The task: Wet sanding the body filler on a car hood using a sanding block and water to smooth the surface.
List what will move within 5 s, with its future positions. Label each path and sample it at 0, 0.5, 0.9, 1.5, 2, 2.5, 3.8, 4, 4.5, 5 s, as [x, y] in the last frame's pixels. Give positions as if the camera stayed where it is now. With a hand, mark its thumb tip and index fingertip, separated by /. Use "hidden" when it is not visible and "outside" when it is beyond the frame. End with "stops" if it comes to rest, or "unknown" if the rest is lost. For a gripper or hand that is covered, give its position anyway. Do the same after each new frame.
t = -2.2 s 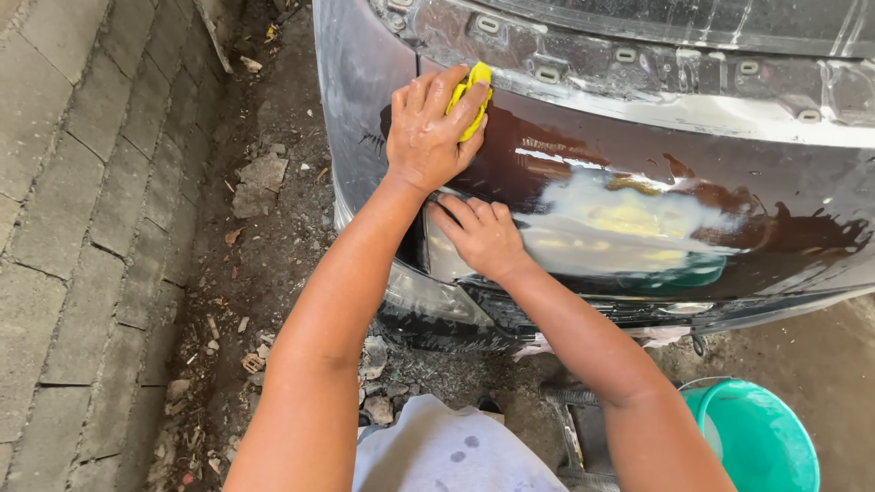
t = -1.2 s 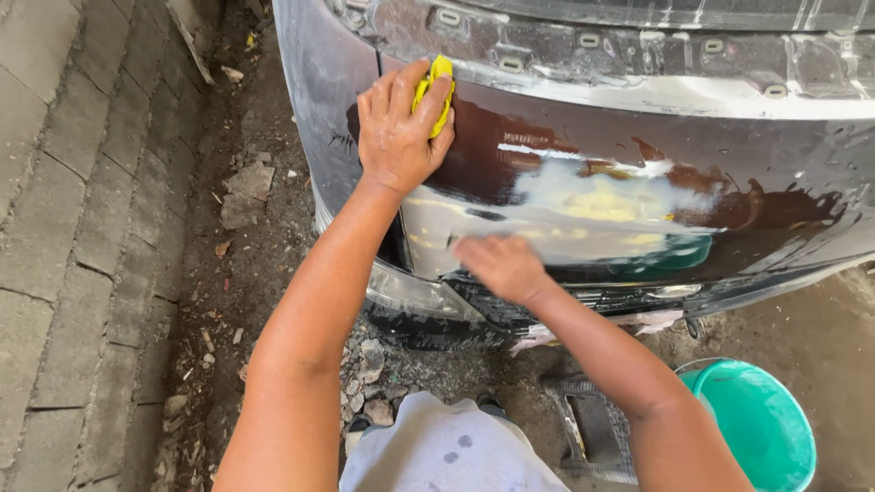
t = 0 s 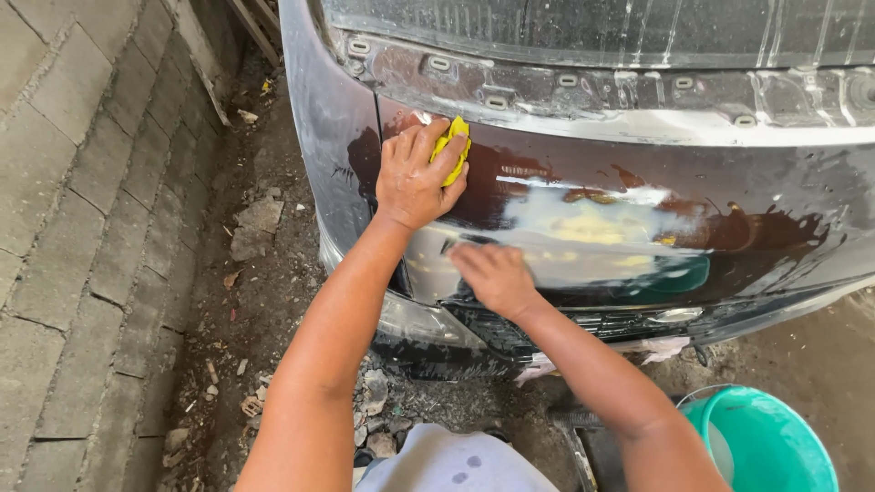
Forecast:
yellow and grey cloth: [451, 149] [470, 174] [464, 165] stops
small dark sanding block: [453, 250] [457, 241] [442, 278] [449, 262] [441, 285] [444, 249] [422, 261] [420, 255] [416, 240] [408, 270]
left hand: [462, 166]/[463, 135] [479, 188]/[474, 167] [475, 177]/[468, 159] [473, 176]/[468, 155] [474, 176]/[469, 156] [474, 176]/[471, 153] [475, 174]/[472, 157] stops
right hand: [474, 273]/[452, 254] [475, 265]/[456, 246] [465, 295]/[438, 280] [464, 284]/[451, 269] [463, 301]/[442, 284] [461, 270]/[445, 254] [441, 281]/[420, 266] [433, 288]/[417, 271] [429, 260]/[414, 239] [424, 290]/[415, 280]

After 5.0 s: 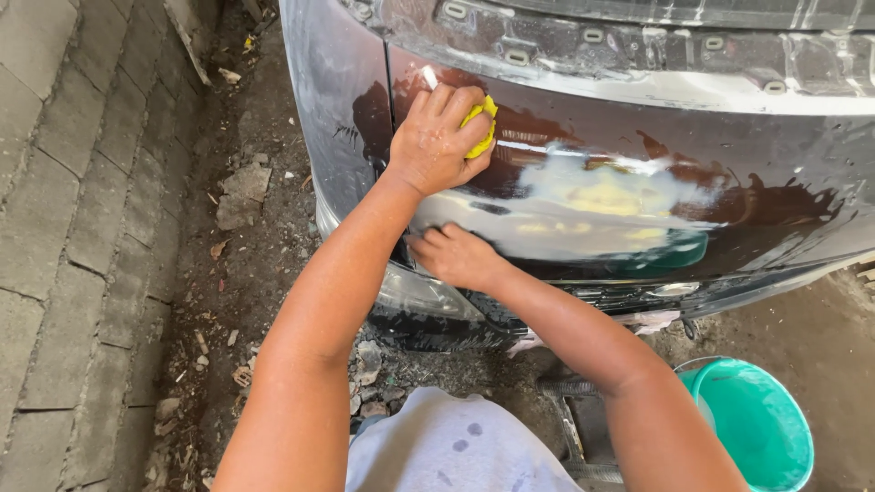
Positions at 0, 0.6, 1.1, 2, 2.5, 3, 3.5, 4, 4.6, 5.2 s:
yellow and grey cloth: [480, 127] [478, 126] [477, 127] [472, 127] [476, 127] [476, 128] [478, 128] [477, 132] [684, 190] [422, 207]
small dark sanding block: [412, 242] [456, 242] [471, 248] [449, 262] [439, 240] [424, 217] [418, 253] [456, 219] [668, 251] [646, 248]
left hand: [488, 144]/[482, 125] [489, 141]/[484, 123] [493, 140]/[489, 120] [488, 140]/[483, 122] [486, 140]/[480, 123] [486, 143]/[480, 125] [489, 145]/[483, 126] [490, 146]/[488, 123] [677, 215]/[686, 195] [448, 201]/[409, 200]
right hand: [428, 263]/[419, 252] [482, 261]/[458, 243] [495, 268]/[474, 250] [471, 278]/[454, 265] [463, 261]/[443, 242] [445, 240]/[427, 222] [436, 278]/[423, 263] [479, 247]/[460, 224] [651, 247]/[671, 236] [642, 259]/[653, 246]

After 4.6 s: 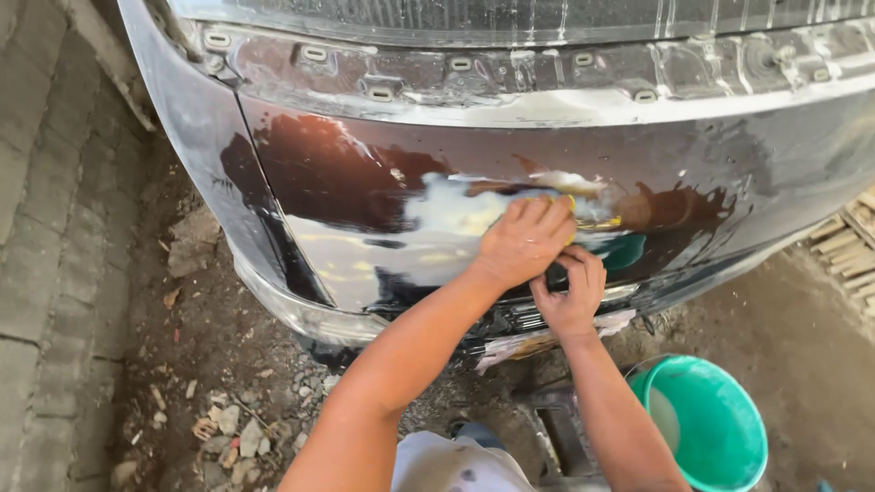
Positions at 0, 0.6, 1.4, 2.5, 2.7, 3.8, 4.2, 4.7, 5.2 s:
yellow and grey cloth: [567, 208] [303, 245] [380, 299] [734, 380] [721, 377] [704, 390] [704, 390] [705, 394] [706, 399]
small dark sanding block: [556, 272] [537, 270] [469, 287] [737, 410] [740, 414] [723, 406] [729, 402] [701, 372] [672, 381]
left hand: [554, 236]/[559, 216] [326, 237]/[285, 240] [386, 300]/[372, 289] [744, 391]/[752, 375] [726, 390]/[733, 370] [716, 399]/[715, 398] [720, 396]/[717, 393] [698, 371]/[692, 369] [674, 385]/[665, 383]
right hand: [543, 268]/[555, 258] [536, 281]/[542, 268] [467, 302]/[476, 287] [741, 416]/[748, 406] [744, 418]/[749, 412] [732, 413]/[736, 413] [738, 409]/[738, 410] [636, 413]/[635, 411] [699, 407]/[697, 413]

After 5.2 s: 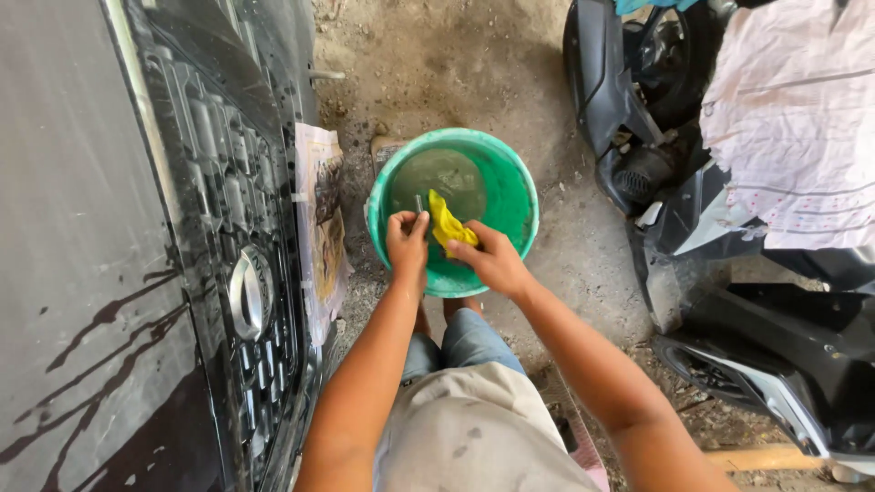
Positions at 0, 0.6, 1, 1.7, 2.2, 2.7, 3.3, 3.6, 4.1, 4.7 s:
yellow and grey cloth: [448, 225] [468, 186] [476, 201] [490, 224] [492, 228] [229, 273] outside outside outside outside
small dark sanding block: [418, 209] [431, 212] [424, 218] [479, 248] [473, 248] [296, 370] outside outside outside outside
left hand: [423, 213]/[416, 217] [439, 219]/[430, 224] [430, 222]/[423, 227] [492, 247]/[479, 246] [486, 254]/[473, 253] [310, 350]/[299, 360] outside outside outside outside
right hand: [450, 252]/[457, 243] [474, 176]/[483, 173] [470, 211]/[486, 206] [505, 206]/[488, 206] [504, 211]/[491, 213] [234, 304]/[209, 262] outside outside outside outside

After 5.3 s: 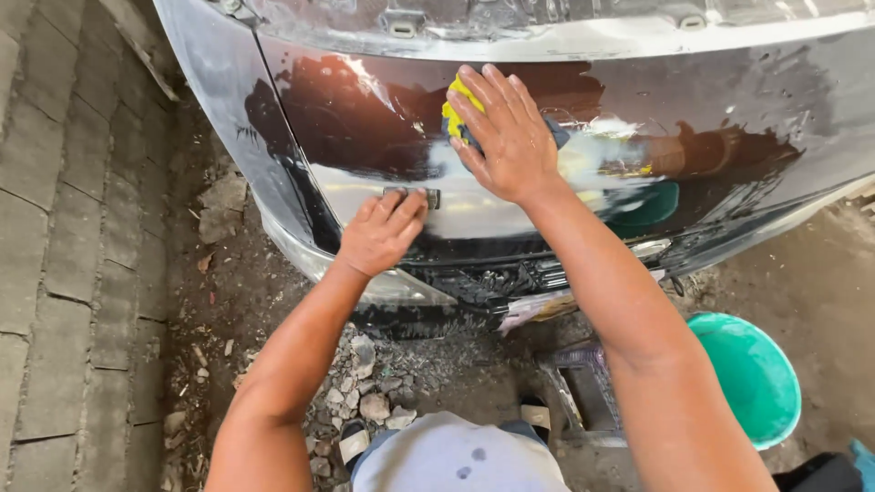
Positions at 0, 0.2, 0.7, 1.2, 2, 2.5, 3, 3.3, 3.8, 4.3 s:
yellow and grey cloth: [468, 112] [458, 108] [445, 118] [442, 117] [438, 135] [436, 137] [435, 135] [434, 135] [446, 125] [447, 126]
small dark sanding block: [416, 198] [432, 235] [420, 207] [428, 238] [445, 227] [416, 206] [440, 232] [438, 235] [434, 201] [453, 240]
left hand: [413, 230]/[422, 210] [427, 257]/[433, 247] [420, 237]/[427, 220] [432, 268]/[435, 259] [437, 262]/[438, 252] [413, 231]/[418, 215] [431, 259]/[436, 249] [434, 261]/[440, 251] [431, 230]/[436, 213] [446, 266]/[449, 257]
right hand: [456, 142]/[450, 93] [450, 141]/[445, 93] [437, 147]/[429, 101] [434, 150]/[426, 108] [432, 165]/[420, 131] [430, 166]/[418, 129] [428, 165]/[418, 129] [443, 169]/[422, 130] [443, 157]/[432, 118] [444, 157]/[434, 116]

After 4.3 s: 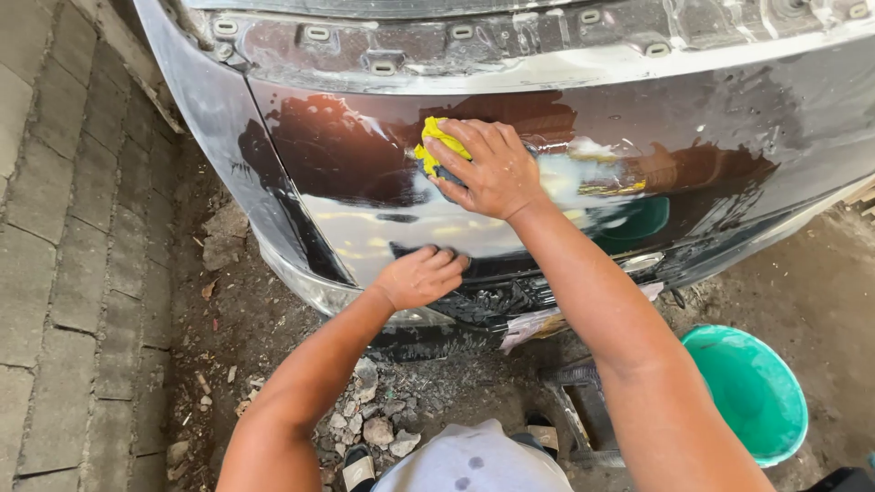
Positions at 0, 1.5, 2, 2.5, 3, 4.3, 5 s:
yellow and grey cloth: [440, 149] [434, 147] [431, 150] [431, 154] [360, 157] [362, 181] [362, 179]
small dark sanding block: [451, 258] [449, 234] [401, 230] [340, 236] [344, 238] [392, 237] [297, 238]
left hand: [445, 284]/[448, 275] [455, 247]/[452, 241] [412, 238]/[405, 232] [358, 238]/[339, 230] [357, 241]/[338, 235] [394, 245]/[397, 245] [318, 244]/[304, 240]
right hand: [438, 178]/[427, 141] [429, 175]/[421, 136] [428, 178]/[422, 141] [426, 180]/[418, 143] [367, 188]/[343, 153] [379, 208]/[348, 179] [382, 208]/[349, 179]

